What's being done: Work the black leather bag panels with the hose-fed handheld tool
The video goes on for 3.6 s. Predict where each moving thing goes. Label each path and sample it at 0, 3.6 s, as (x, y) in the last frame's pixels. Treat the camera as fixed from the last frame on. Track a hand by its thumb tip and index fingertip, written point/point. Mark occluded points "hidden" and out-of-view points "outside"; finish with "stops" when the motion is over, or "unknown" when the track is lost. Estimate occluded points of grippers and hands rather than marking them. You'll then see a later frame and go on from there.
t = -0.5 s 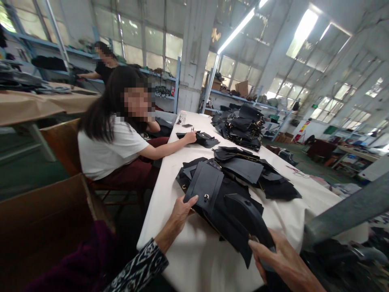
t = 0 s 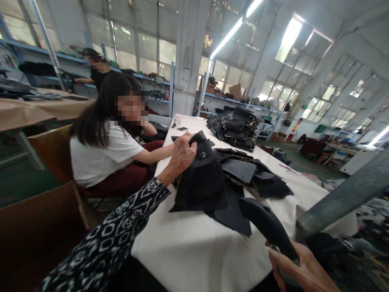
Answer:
black leather bag panel with flap and gold clasp: (199, 174) (236, 231)
left hand: (196, 142)/(199, 143) (222, 197)/(223, 185)

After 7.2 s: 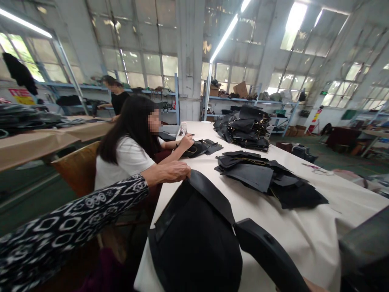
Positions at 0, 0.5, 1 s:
black leather bag panel with flap and gold clasp: hidden (168, 291) outside

